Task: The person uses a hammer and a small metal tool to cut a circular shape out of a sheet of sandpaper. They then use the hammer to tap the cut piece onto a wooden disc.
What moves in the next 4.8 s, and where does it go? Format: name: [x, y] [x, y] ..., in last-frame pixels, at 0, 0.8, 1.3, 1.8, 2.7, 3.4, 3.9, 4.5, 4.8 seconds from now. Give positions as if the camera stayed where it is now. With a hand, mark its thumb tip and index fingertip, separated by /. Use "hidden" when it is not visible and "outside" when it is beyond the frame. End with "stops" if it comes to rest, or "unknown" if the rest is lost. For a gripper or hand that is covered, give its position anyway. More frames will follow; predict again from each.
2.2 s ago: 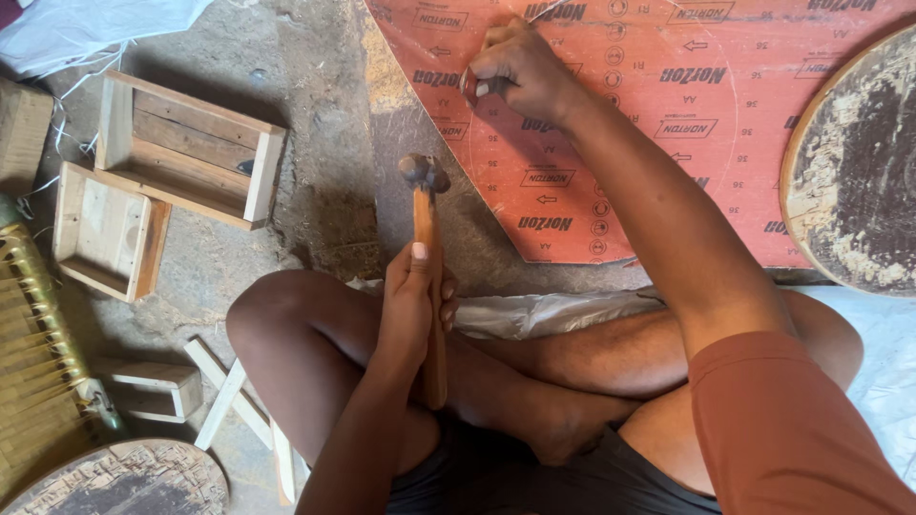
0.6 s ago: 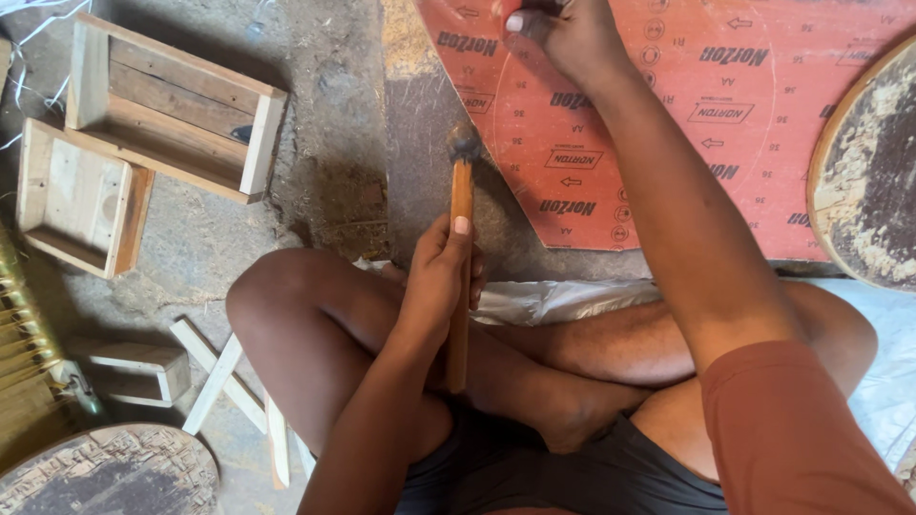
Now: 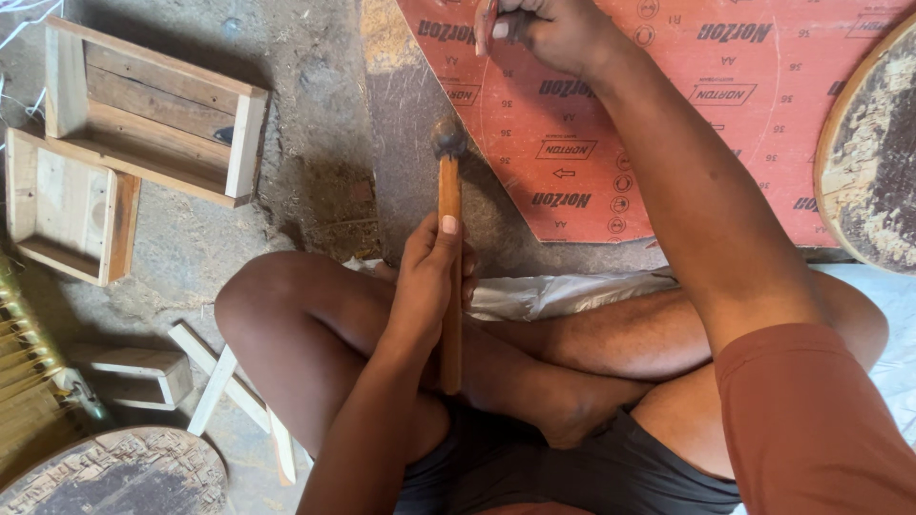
wooden-handled ball-peen hammer: [449, 217] [372, 179] [442, 241] [433, 249] [453, 215] [432, 225] [435, 249] [416, 193] [443, 184]
small red metal cutting blade: [484, 26] [480, 35] [465, 31] [468, 42] stops
left hand: [447, 213]/[463, 241] [454, 219]/[469, 174] [434, 238]/[457, 268] [426, 247]/[453, 275] [445, 229]/[471, 249] [423, 235]/[456, 241] [437, 245]/[459, 259] [416, 228]/[447, 217] [443, 243]/[473, 202]
right hand: [496, 28]/[488, 33] [502, 37]/[482, 47] [467, 48]/[470, 58] [491, 51]/[476, 63] [493, 55]/[471, 52] [495, 51]/[479, 61] [489, 54]/[479, 61] stops

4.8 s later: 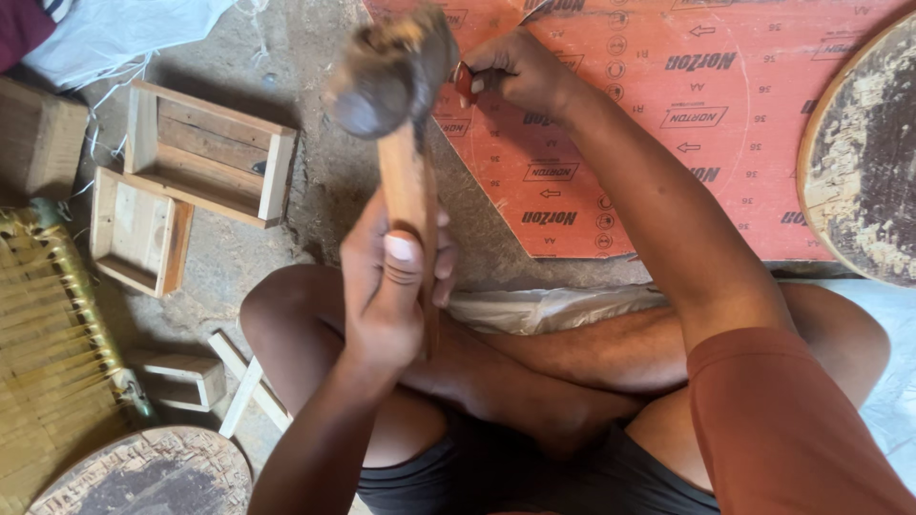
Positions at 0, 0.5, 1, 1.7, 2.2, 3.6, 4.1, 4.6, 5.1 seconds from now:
wooden-handled ball-peen hammer: [406, 193] [415, 219] [396, 196] [433, 259] [433, 252] [432, 272] [421, 259] [447, 282] [491, 278]
small red metal cutting blade: [464, 80] [460, 79] [461, 91] [465, 85] [470, 97] [470, 124] [537, 132] [764, 130] [789, 138]
left hand: [399, 239]/[441, 211] [408, 252]/[445, 245] [390, 195]/[422, 223] [426, 260]/[451, 289] [421, 249]/[448, 278] [417, 273]/[449, 294] [403, 252]/[439, 274] [451, 285]/[462, 309] [501, 279]/[496, 299]
right hand: [481, 86]/[469, 93] [484, 85]/[464, 93] [486, 88]/[467, 95] [471, 93]/[470, 98] [488, 99]/[474, 109] [483, 120]/[469, 123] [524, 142]/[532, 150] [728, 137]/[741, 137] [764, 138]/[787, 131]

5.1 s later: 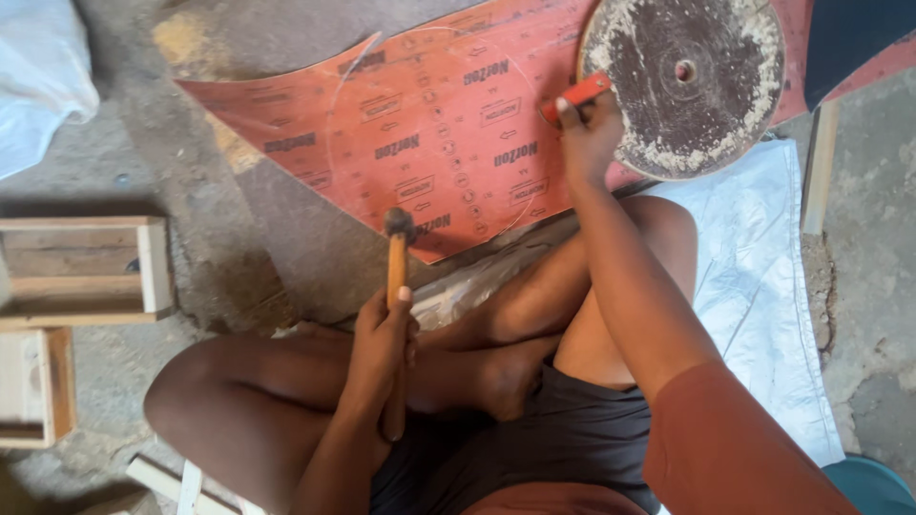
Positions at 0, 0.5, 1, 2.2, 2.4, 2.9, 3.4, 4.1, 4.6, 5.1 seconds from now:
wooden-handled ball-peen hammer: [398, 290] [403, 282] [404, 284] [398, 275] [418, 218] [566, 3] [427, 196] [426, 202] [425, 204] [563, 49]
small red metal cutting blade: [580, 94] [561, 49] [561, 56] [520, 51] [511, 48] [509, 68] [536, 58] [545, 54] [532, 53] [524, 72]
left hand: [406, 288]/[410, 307] [411, 278]/[419, 297] [416, 281]/[416, 303] [411, 278]/[420, 300] [419, 216]/[429, 237] outside/[547, 44] [423, 191]/[433, 220] [425, 197]/[438, 205] [423, 200]/[427, 223] [562, 37]/[544, 77]
right hand: [563, 101]/[576, 90] [540, 62]/[559, 49] [536, 67]/[556, 59] [515, 62]/[515, 74] [504, 55]/[518, 71] [505, 71]/[512, 79] [519, 62]/[524, 66] [520, 66]/[529, 83] [514, 67]/[526, 83] [508, 84]/[519, 89]

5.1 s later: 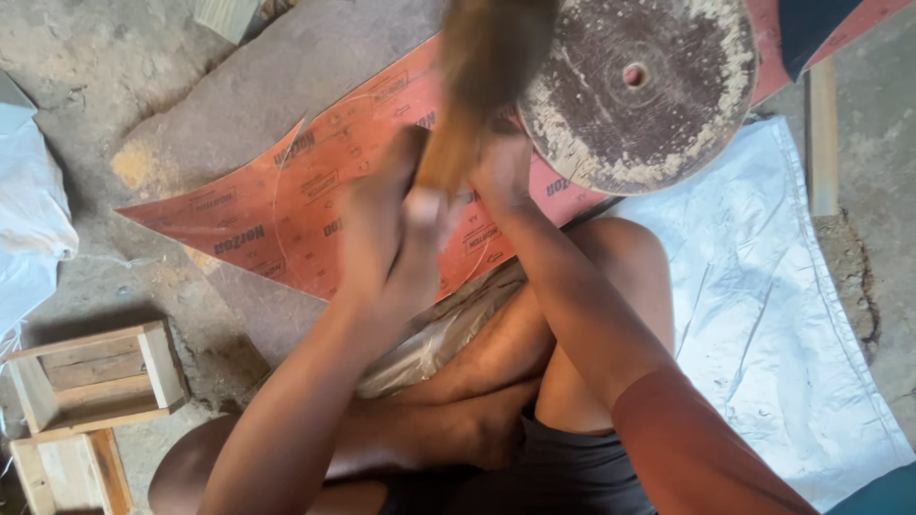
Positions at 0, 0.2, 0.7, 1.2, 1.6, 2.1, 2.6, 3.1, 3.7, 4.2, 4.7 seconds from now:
wooden-handled ball-peen hammer: [447, 157] [410, 219] [399, 283] [395, 281] [400, 282] [399, 283] [396, 283] [445, 156] [399, 293] [393, 281] [400, 280]
small red metal cutting blade: [472, 115] [471, 123] [503, 100] [497, 104] [494, 101] [497, 104] [487, 111] [501, 109] [517, 106] [512, 107] [504, 109]
left hand: [432, 159]/[442, 179] [408, 220]/[427, 233] [393, 282]/[407, 302] [391, 282]/[404, 303] [398, 286]/[408, 310] [394, 283]/[406, 309] [395, 287]/[407, 306] [436, 159]/[467, 173] [395, 294]/[411, 317] [390, 286]/[404, 312] [395, 283]/[407, 305]
right hand: [458, 131]/[471, 132] [459, 125]/[477, 141] [483, 110]/[486, 119] [477, 114]/[484, 133] [474, 113]/[485, 131] [477, 112]/[488, 133] [474, 120]/[488, 135] [471, 126]/[483, 138] [494, 112]/[495, 118] [488, 120]/[494, 136] [480, 115]/[491, 123]

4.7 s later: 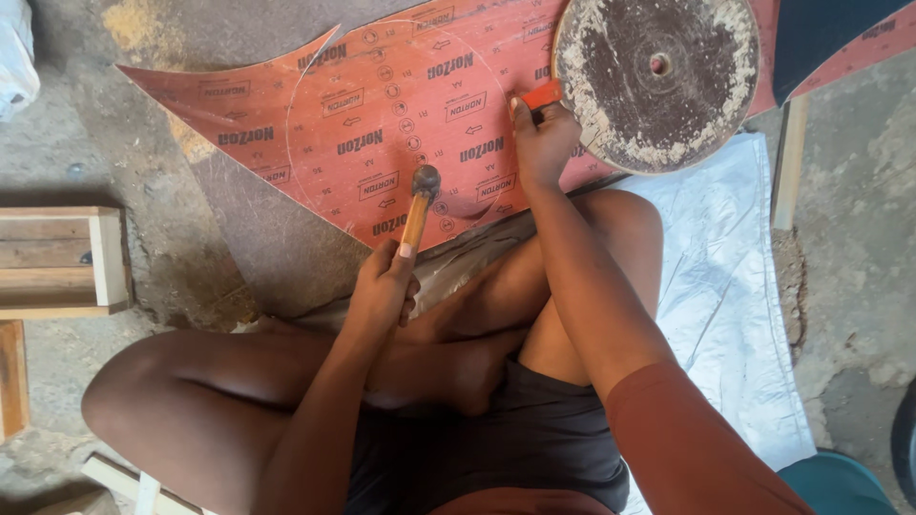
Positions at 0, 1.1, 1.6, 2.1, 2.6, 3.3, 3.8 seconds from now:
wooden-handled ball-peen hammer: [409, 240] [417, 226] [580, 167] [426, 237] [398, 257] [379, 251] [385, 253]
small red metal cutting blade: [540, 97] [515, 100] [522, 106] [529, 111] [523, 181] [471, 187] [509, 117]
left hand: [405, 243]/[410, 268] [415, 233]/[424, 251] [554, 211]/[537, 212] [420, 238]/[430, 256] [397, 261]/[404, 277] [378, 253]/[391, 272] [387, 255]/[396, 272]
right hand: [516, 98]/[524, 108] [510, 110]/[517, 121] [517, 120]/[534, 100] [516, 115]/[519, 115] [511, 194]/[520, 188] [467, 202]/[469, 197] [499, 141]/[495, 135]

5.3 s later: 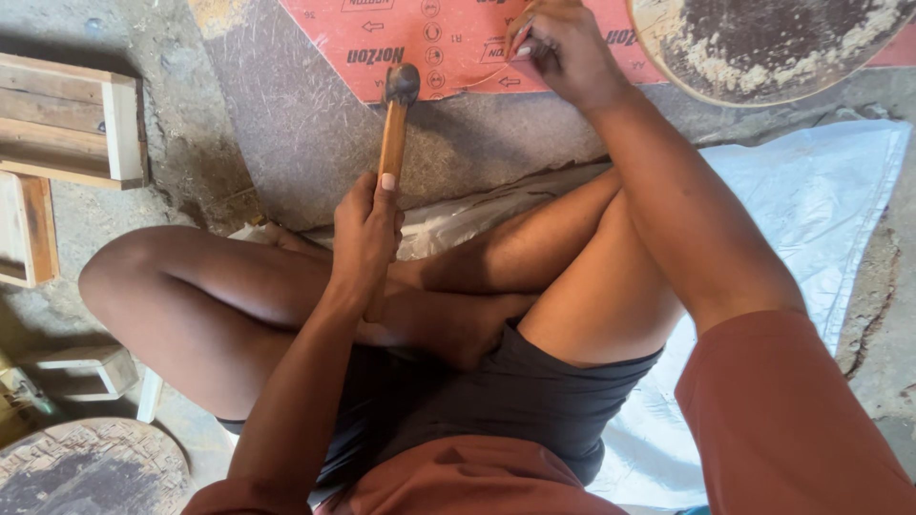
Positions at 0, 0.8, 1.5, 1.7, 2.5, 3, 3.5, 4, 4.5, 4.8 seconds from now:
wooden-handled ball-peen hammer: [389, 164] [443, 174] [445, 145] [438, 151] [455, 132] [439, 129] [432, 161] [420, 225] [427, 194] [388, 116]
small red metal cutting blade: [511, 43] [521, 47] [511, 41] [510, 35] [508, 42] [500, 65] [532, 21] [512, 29] [512, 36] [513, 44]
left hand: [385, 173]/[395, 203] [436, 165]/[450, 193] [435, 168]/[435, 205] [432, 168]/[434, 205] [451, 145]/[453, 179] [457, 181]/[474, 156] [421, 171]/[434, 202] [413, 224]/[426, 254] [418, 196]/[433, 225] [406, 249]/[434, 187]
right hand: [515, 47]/[517, 45] [510, 50]/[515, 43] [511, 48]/[516, 49] [511, 51]/[516, 49] [504, 55]/[512, 48] [502, 77]/[501, 74] [525, 41]/[519, 35] [510, 36]/[509, 36] [517, 44]/[513, 43] [522, 53]/[519, 55]

